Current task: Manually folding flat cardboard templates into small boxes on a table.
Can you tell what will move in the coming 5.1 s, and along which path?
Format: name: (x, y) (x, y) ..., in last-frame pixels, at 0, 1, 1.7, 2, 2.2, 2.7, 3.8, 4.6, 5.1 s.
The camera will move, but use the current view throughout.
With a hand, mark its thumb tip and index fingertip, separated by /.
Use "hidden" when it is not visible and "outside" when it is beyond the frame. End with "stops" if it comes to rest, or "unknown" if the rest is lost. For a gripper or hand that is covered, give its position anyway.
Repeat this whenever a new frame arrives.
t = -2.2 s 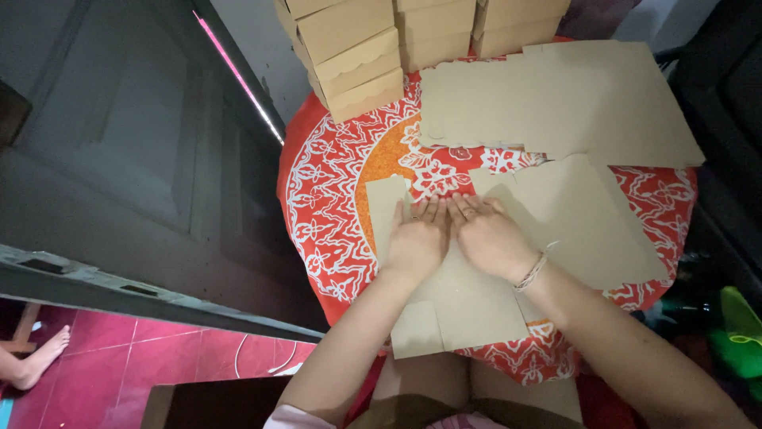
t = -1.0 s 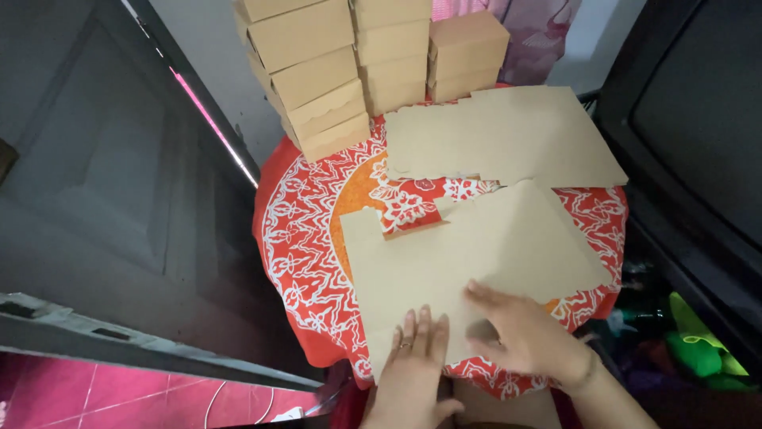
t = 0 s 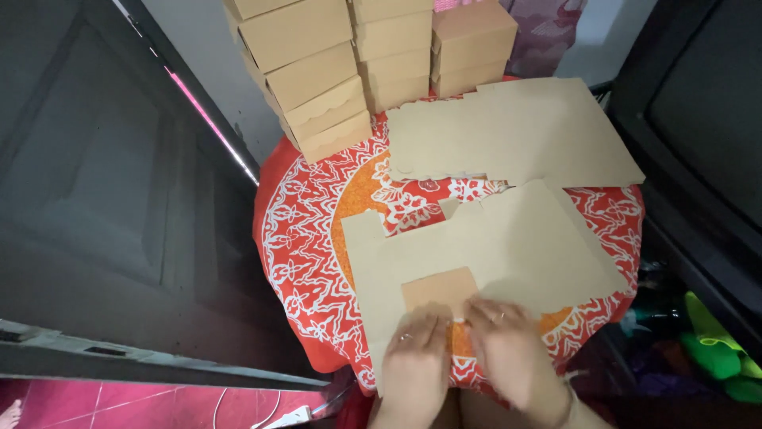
die-cut cardboard box template: (476, 265) (476, 269) (475, 260) (470, 258) (472, 256) (472, 257) (474, 274) (446, 284) (445, 284)
left hand: (445, 346)/(443, 315) (452, 358)/(429, 325) (456, 370)/(416, 318) (463, 366)/(439, 311) (468, 366)/(437, 313) (467, 375)/(438, 312) (426, 375)/(444, 336) (435, 364)/(444, 332) (458, 346)/(435, 322)
right hand: (474, 329)/(465, 310) (475, 338)/(466, 313) (470, 337)/(467, 312) (453, 337)/(443, 313) (464, 337)/(452, 314) (452, 338)/(444, 313) (481, 355)/(463, 339) (467, 367)/(465, 317) (469, 321)/(472, 311)

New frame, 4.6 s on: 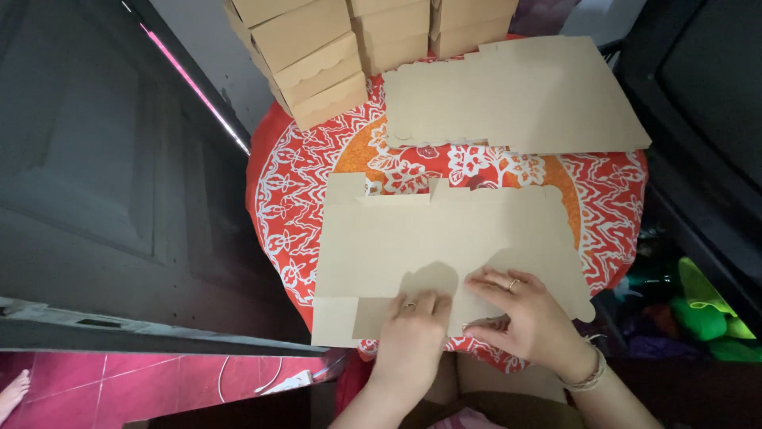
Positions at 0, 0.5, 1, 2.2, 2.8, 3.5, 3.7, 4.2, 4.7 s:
left hand: (436, 332)/(444, 300) (459, 314)/(436, 291) (473, 337)/(459, 290) (468, 334)/(429, 291) (476, 339)/(457, 282) (485, 348)/(450, 284) (484, 348)/(450, 283) (490, 346)/(452, 280) (508, 367)/(480, 285)
right hand: (467, 333)/(466, 286) (470, 289)/(473, 279) (470, 298)/(464, 292) (488, 323)/(478, 296) (443, 213)/(443, 170) (441, 216)/(447, 185) (447, 218)/(446, 181) (441, 238)/(434, 206) (439, 242)/(457, 200)

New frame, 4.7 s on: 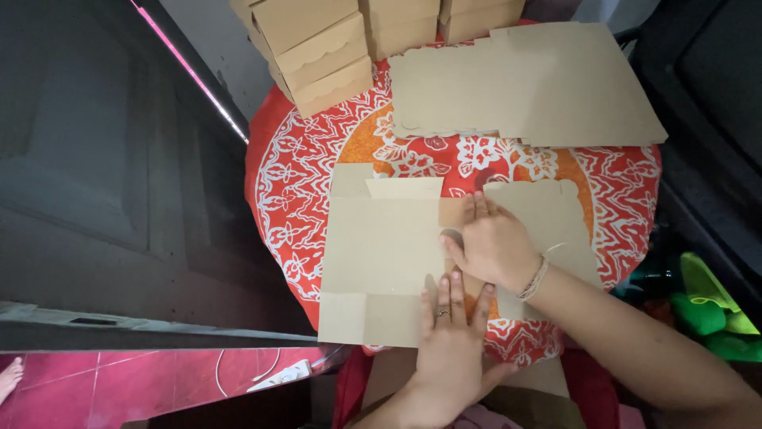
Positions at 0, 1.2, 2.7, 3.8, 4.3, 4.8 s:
left hand: (517, 367)/(490, 284) (541, 356)/(534, 321) (541, 337)/(542, 285) (530, 342)/(528, 282) (549, 359)/(564, 283) (496, 223)/(514, 203)
right hand: (447, 238)/(467, 195) (543, 287)/(543, 283) (547, 335)/(544, 291) (552, 344)/(552, 286) (536, 214)/(544, 174) (525, 215)/(533, 179)

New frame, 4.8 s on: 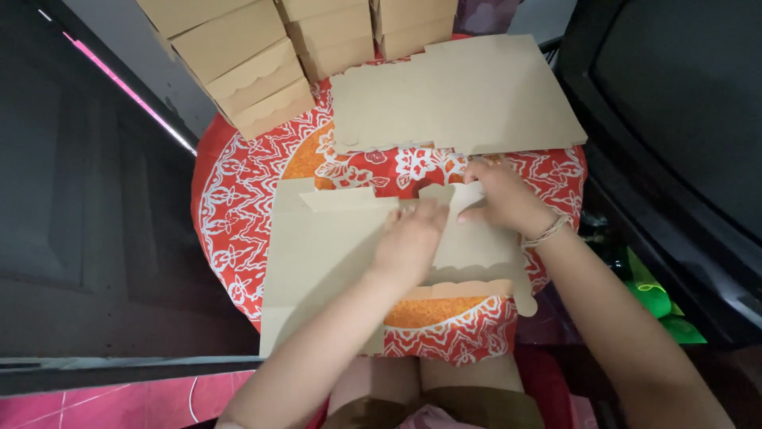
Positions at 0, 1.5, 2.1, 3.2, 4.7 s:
die-cut cardboard box template: (393, 253) (389, 250) (390, 250) (342, 248) (346, 246)
left hand: (431, 230)/(447, 210) (419, 221)/(444, 209) (408, 223)/(439, 210) (283, 329)/(310, 306) (456, 332)/(467, 312)
right hand: (461, 221)/(466, 185) (485, 222)/(475, 203) (484, 225)/(474, 203) (467, 305)/(459, 252) (468, 310)/(465, 304)

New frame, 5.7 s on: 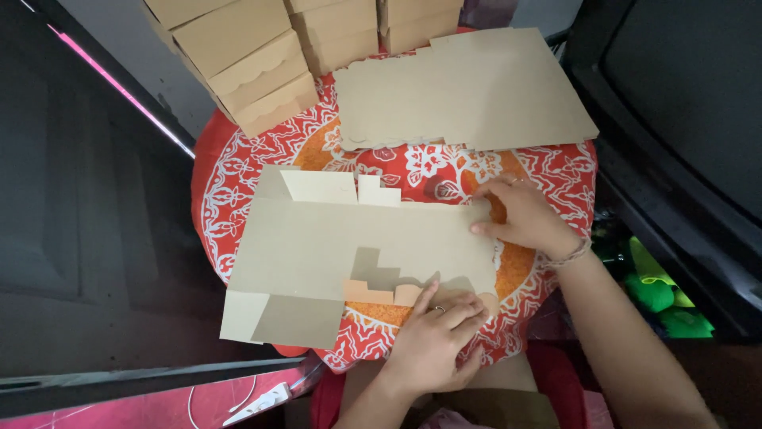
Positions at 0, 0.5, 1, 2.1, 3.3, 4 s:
left hand: (478, 346)/(488, 314) (477, 354)/(487, 315) (475, 355)/(486, 316) (473, 355)/(487, 316) (482, 343)/(490, 304) (478, 320)/(478, 311)
right hand: (473, 230)/(476, 201) (470, 233)/(488, 203) (471, 231)/(489, 204) (475, 221)/(478, 206) (479, 239)/(486, 216) (487, 212)/(489, 204)

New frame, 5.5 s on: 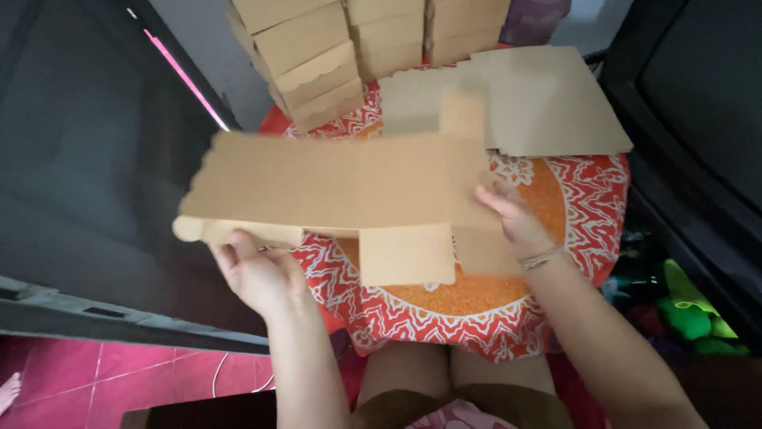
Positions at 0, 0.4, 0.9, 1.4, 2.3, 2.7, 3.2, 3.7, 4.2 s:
die-cut cardboard box template: (363, 187) (440, 213) (469, 218) (431, 220) (442, 244) (446, 242) (454, 245) (449, 238) (463, 233)
left hand: (236, 223)/(215, 216) (329, 254)/(260, 237) (341, 271)/(306, 243) (327, 269)/(309, 253) (432, 248)/(418, 207) (434, 232)/(444, 176) (455, 208)/(459, 178) (410, 342)/(420, 266) (415, 330)/(409, 275)
right hand: (480, 186)/(468, 173) (523, 210)/(530, 163) (532, 211)/(527, 194) (472, 278)/(464, 254) (494, 311)/(481, 326) (494, 316)/(473, 328) (493, 362)/(488, 337) (517, 305)/(493, 285) (552, 290)/(515, 267)

